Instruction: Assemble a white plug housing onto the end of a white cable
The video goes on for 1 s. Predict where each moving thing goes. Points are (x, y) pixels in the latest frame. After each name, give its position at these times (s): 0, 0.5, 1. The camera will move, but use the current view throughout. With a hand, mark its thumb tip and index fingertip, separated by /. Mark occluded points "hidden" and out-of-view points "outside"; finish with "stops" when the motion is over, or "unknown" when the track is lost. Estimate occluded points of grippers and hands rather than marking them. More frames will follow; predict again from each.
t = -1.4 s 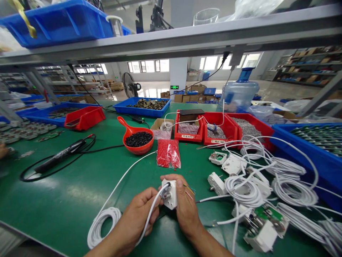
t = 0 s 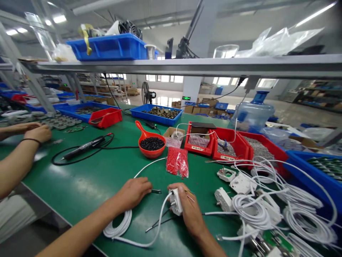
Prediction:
white plug housing: (176, 202) (171, 199) outside
coiled white cable: (118, 223) (110, 226) hidden
small metal wrench: (153, 191) (140, 194) hidden
left hand: (151, 188)/(152, 190) (120, 207)/(113, 209) outside
right hand: (181, 185)/(171, 189) (171, 184)/(166, 177) outside/(21, 251)

